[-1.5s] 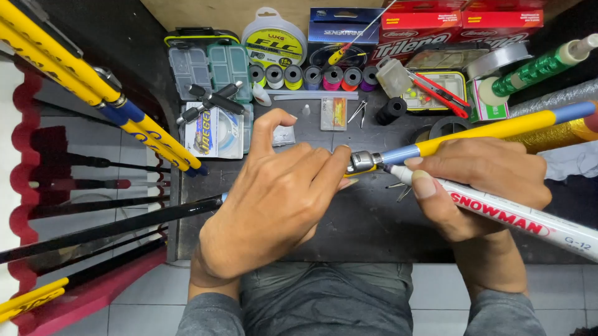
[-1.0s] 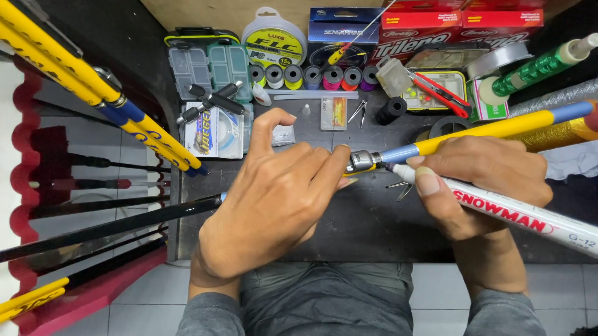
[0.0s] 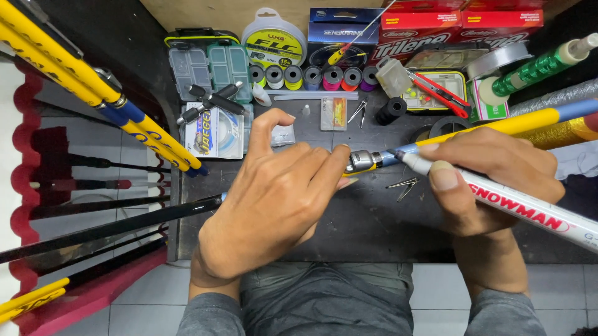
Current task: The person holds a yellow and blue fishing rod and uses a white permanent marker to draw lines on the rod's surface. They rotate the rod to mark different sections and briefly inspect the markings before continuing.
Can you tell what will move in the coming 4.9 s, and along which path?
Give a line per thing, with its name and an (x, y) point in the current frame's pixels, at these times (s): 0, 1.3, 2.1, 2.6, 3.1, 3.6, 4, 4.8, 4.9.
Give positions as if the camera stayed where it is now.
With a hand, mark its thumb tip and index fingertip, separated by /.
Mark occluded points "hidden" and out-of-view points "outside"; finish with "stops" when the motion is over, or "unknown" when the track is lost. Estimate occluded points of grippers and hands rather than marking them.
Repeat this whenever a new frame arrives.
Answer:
white Snowman permanent marker: (502, 199) (462, 167) (497, 212) (491, 210) (491, 212) (491, 210) (491, 212) (494, 207) (494, 206)
left hand: (347, 169)/(340, 154) (325, 175)/(316, 169) (319, 151)/(323, 173) (327, 150)/(324, 174) stops
right hand: (440, 160)/(428, 153) (401, 165)/(420, 134) (427, 191)/(429, 165) (409, 173)/(408, 176) (414, 170)/(407, 177) (416, 167)/(413, 174) (415, 169)/(413, 180) (418, 167)/(419, 181) (415, 168)/(419, 184)

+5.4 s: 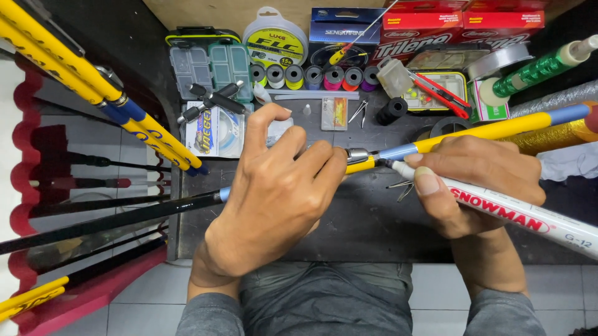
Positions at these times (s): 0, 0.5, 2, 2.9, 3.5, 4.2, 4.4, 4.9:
left hand: (331, 146)/(320, 176) (350, 152)/(320, 177) (353, 154)/(319, 177) stops

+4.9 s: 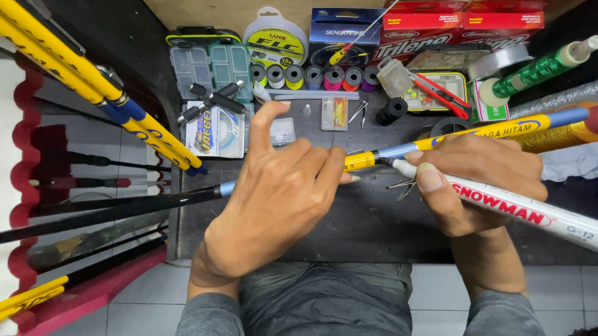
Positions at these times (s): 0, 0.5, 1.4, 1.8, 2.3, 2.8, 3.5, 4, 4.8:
white Snowman permanent marker: (495, 200) (495, 202) (462, 165) (501, 202) (491, 204) (491, 206) (492, 204) stops
left hand: (357, 156)/(322, 177) (357, 159)/(323, 177) (343, 185)/(324, 160) (313, 147)/(313, 179) (316, 142)/(320, 176) (320, 143)/(322, 170) (323, 143)/(326, 163) (327, 144)/(324, 170) (329, 149)/(332, 156)
right hand: (425, 160)/(418, 165) (423, 163)/(416, 170) (409, 160)/(425, 135) (465, 200)/(432, 154) (415, 176)/(414, 166) (416, 167)/(410, 170) (419, 166)/(416, 171) (422, 164)/(420, 171) (428, 161)/(419, 166)

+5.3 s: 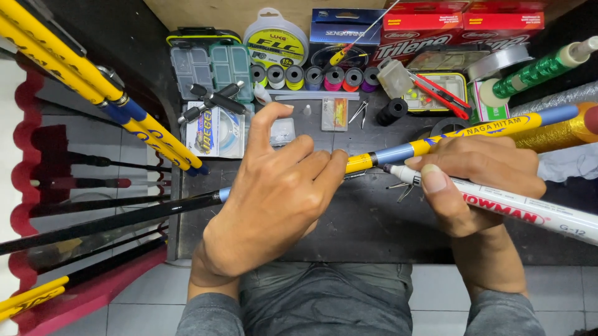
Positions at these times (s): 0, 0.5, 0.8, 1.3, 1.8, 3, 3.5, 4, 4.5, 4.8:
yellow, blue and black fishing rod: (353, 164) (351, 166) (350, 167) (351, 167) (352, 167) (349, 164) (323, 153) (326, 169) (256, 200) (221, 220)
white Snowman permanent marker: (492, 202) (492, 203) (491, 206) (492, 206) (492, 203) (465, 157) (485, 141) (519, 173) (470, 246) (406, 269)
left hand: (323, 152)/(328, 165) (340, 170)/(327, 168) (343, 170)/(325, 170) (344, 170)/(326, 172) (345, 166)/(329, 170) (342, 163)/(318, 173) (299, 281)/(280, 228) outside outside unknown
right hand: (426, 164)/(425, 175) (424, 164)/(421, 175) (422, 168)/(416, 177) (423, 168)/(420, 177) (423, 169)/(419, 176) (399, 192)/(424, 135) (426, 156)/(450, 124) (443, 175)/(486, 150) (407, 245)/(444, 220) (354, 266)/(380, 245)

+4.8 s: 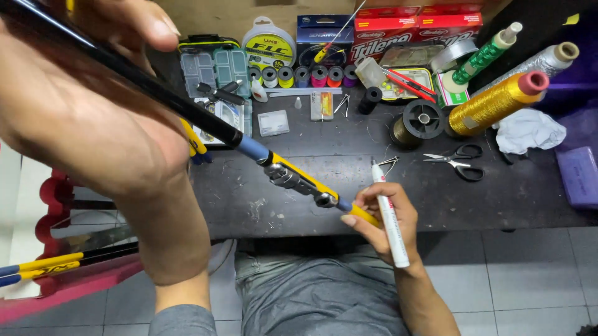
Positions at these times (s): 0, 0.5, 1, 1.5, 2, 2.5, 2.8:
yellow, blue and black fishing rod: (234, 138) (305, 206) (378, 236) (274, 269) (277, 250) (261, 206) (248, 187)
white Snowman permanent marker: (390, 215) (445, 218) (556, 215) (391, 226) (399, 227) (462, 209) (449, 185)
left hand: outside (455, 36)/(453, 65) (357, 259)/(332, 266) (255, 297)/(233, 277) (252, 254)/(256, 247) (259, 211)/(248, 193) (231, 197)/(222, 172)
right hand: (345, 219)/(366, 197) (440, 198)/(429, 184) (547, 178)/(569, 166) (366, 207)/(370, 205) (376, 208)/(378, 205) (428, 187)/(442, 182) (415, 165)/(429, 160)

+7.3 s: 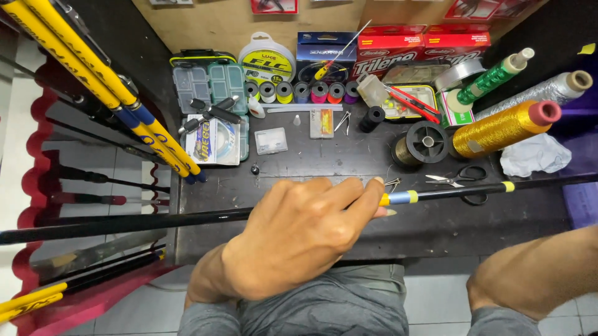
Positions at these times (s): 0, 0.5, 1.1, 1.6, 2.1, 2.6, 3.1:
yellow, blue and black fishing rod: (383, 200) (357, 175) (352, 151) (347, 143) stops
white Snowman permanent marker: hidden hidden (494, 162) (487, 153) (471, 146) stops
left hand: (387, 213)/(374, 187) (358, 188)/(339, 177) (350, 157)/(336, 150) (337, 144)/(325, 152) (327, 138)/(331, 144) (336, 140)/(336, 139) (336, 140)/(336, 138)

